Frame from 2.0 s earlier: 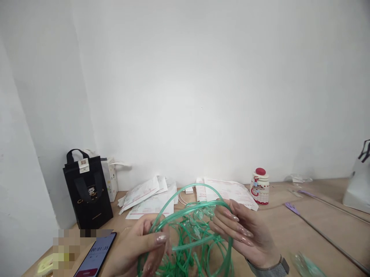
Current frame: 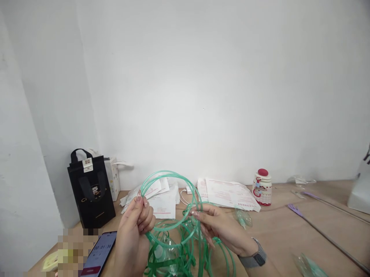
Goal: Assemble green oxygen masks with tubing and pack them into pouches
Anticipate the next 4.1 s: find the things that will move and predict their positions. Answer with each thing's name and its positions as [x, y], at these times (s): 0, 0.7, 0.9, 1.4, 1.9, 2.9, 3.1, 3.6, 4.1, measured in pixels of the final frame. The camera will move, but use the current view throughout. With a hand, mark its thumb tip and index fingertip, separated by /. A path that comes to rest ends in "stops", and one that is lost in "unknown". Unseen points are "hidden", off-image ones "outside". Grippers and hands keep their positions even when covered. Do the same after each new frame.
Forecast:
green oxygen mask with coiled tubing: [168, 217] [174, 216] [173, 216] [169, 213] [190, 211] [218, 240] [231, 268] [222, 254] [223, 254]
left hand: [145, 194]/[146, 209] [141, 201]/[135, 208] [140, 202]/[135, 208] [135, 202]/[133, 206] [170, 203]/[172, 211] [195, 233]/[198, 244] [207, 254]/[208, 263] [201, 258]/[202, 263] outside/[175, 272]
right hand: [194, 210]/[191, 216] [198, 274]/outside [196, 255]/[211, 268] [210, 198]/[209, 199] [195, 205]/[198, 221] unknown

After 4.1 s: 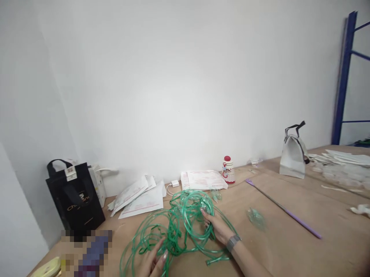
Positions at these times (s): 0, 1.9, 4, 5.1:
green oxygen mask with coiled tubing: [198, 215] [203, 219] [215, 159] [197, 167]
clear and white packaging pouch: hidden [179, 219] [190, 200] [185, 208]
left hand: [162, 248]/[165, 238] [180, 242]/[181, 234] [175, 193]/[173, 195] [180, 195]/[177, 196]
right hand: [201, 207]/[204, 211] [205, 209]/[205, 210] [217, 155]/[216, 164] [201, 166]/[200, 168]

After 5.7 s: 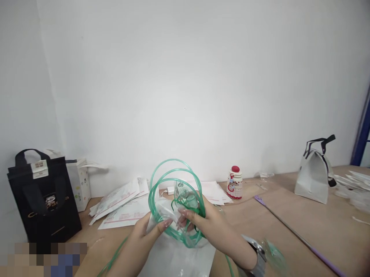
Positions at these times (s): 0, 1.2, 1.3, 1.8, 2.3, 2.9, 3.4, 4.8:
green oxygen mask with coiled tubing: [178, 204] [177, 210] [177, 208] [176, 209] [177, 207] [178, 237] [149, 251] [160, 270]
clear and white packaging pouch: [178, 248] [163, 250] [164, 248] [165, 241] [173, 239] [172, 245] [149, 253] [169, 254]
left hand: [170, 218]/[174, 208] [163, 219]/[164, 236] [163, 218]/[164, 238] [157, 210]/[166, 218] [157, 204]/[164, 204] [156, 213]/[165, 216] [130, 225]/[136, 215] [154, 234]/[165, 222]
right hand: [184, 208]/[181, 202] [191, 217]/[188, 210] [188, 215]/[186, 207] [190, 216]/[182, 204] [206, 192]/[202, 182] [202, 213]/[186, 206] [176, 226]/[163, 217] [164, 247]/[153, 256]

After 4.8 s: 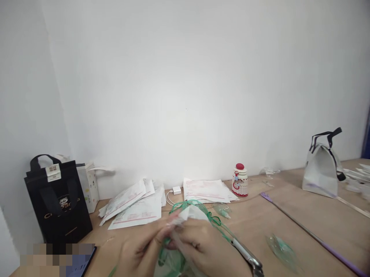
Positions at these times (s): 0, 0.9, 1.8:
green oxygen mask with coiled tubing: [172, 260] [177, 249] [181, 231]
clear and white packaging pouch: [180, 246] [174, 244] [181, 226]
left hand: [165, 228]/[175, 216] [147, 211]/[152, 206] [161, 202]/[161, 217]
right hand: [175, 239]/[165, 249] [189, 224]/[184, 227] [191, 190]/[190, 202]

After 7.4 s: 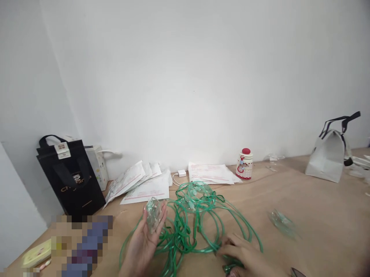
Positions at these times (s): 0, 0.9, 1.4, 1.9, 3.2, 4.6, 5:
clear green mask shell: [153, 215] [144, 216] [148, 223] [149, 222] [147, 223] hidden [150, 224]
small white connector: hidden hidden hidden hidden [221, 203] [222, 196] [224, 196]
left hand: [146, 211]/[155, 204] [141, 208]/[150, 207] [141, 212]/[143, 218] [148, 214]/[149, 213] [146, 217]/[147, 211] unknown
right hand: [233, 270]/[220, 262] [221, 219]/[217, 196] [216, 192]/[215, 180] [216, 192]/[215, 194] [220, 199]/[221, 201] [223, 193]/[225, 200] [227, 191]/[227, 197]

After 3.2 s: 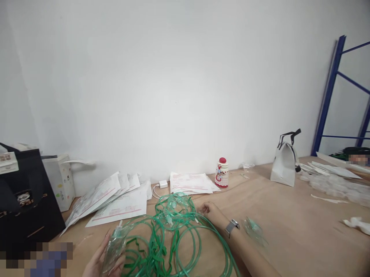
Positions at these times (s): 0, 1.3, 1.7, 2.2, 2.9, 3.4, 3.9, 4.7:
clear green mask shell: [115, 248] hidden [120, 247] stops
small white connector: [199, 213] [200, 206] [202, 205] [207, 203] [207, 202] [207, 204] [208, 206] [204, 201]
right hand: [199, 209]/[200, 211] [201, 203]/[203, 210] [205, 200]/[205, 206] [209, 197]/[209, 200] [207, 199]/[211, 200] [207, 199]/[208, 198] [205, 198]/[207, 206] [204, 202]/[203, 198]

